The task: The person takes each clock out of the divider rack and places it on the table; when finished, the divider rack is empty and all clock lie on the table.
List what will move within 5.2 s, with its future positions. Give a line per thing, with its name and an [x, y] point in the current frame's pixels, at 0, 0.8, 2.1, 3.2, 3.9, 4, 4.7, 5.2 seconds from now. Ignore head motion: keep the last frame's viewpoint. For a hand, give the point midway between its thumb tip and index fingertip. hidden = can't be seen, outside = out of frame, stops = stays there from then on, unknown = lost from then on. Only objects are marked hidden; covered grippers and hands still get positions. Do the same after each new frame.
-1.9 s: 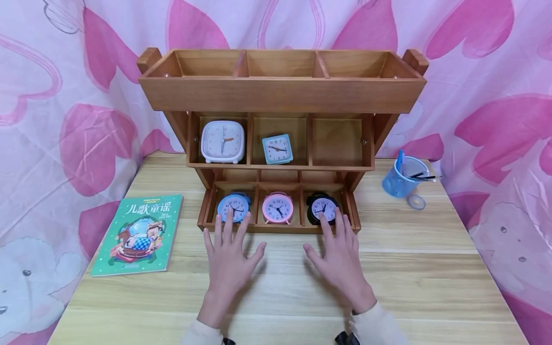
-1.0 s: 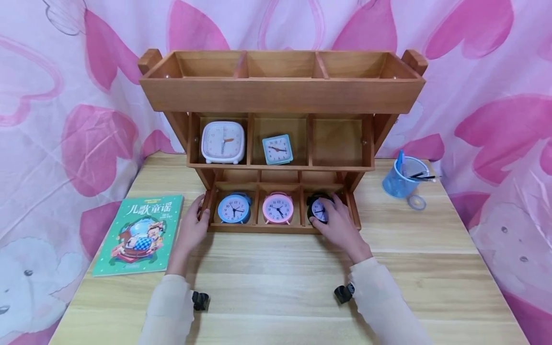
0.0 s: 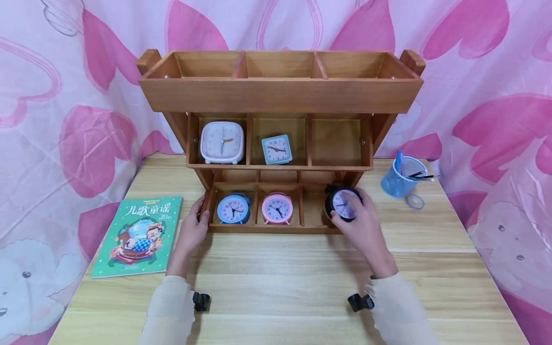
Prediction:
black round alarm clock: [343, 204] [388, 218] stops
pink round alarm clock: [277, 208] [277, 208] [276, 207] [285, 200] [409, 216] [422, 218] [428, 230] [430, 233]
right hand: [339, 205] [388, 216] [268, 211] [278, 207] [407, 215] [422, 217] [430, 227] [410, 212]

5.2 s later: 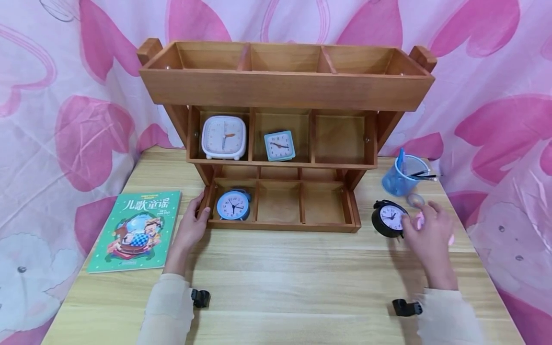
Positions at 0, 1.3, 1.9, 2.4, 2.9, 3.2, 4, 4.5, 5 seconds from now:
blue round alarm clock: [234, 205] [233, 206] [231, 205] [231, 205] [231, 202] [239, 196] [418, 232] [473, 273] [455, 274]
right hand: [412, 211] [232, 211] [230, 212] [230, 212] [229, 207] [239, 203] [422, 240] [479, 276] [459, 273]

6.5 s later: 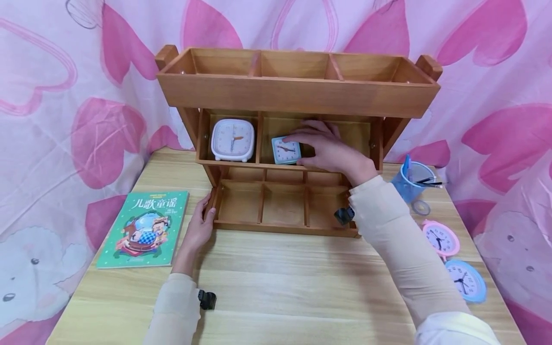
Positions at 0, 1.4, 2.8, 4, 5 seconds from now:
small teal square clock: [286, 149] [377, 198] [402, 255] stops
right hand: [291, 152] [388, 207] [412, 257] [246, 136] [234, 135]

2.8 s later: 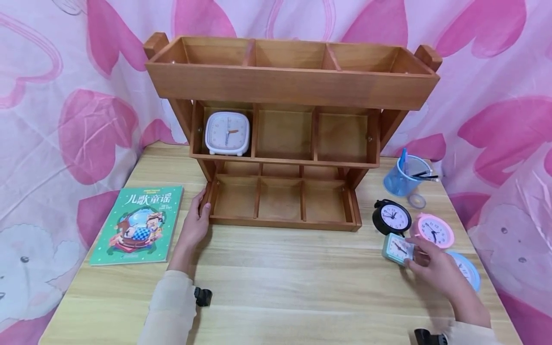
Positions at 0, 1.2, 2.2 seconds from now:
right hand: [409, 251] [240, 130] [228, 128]

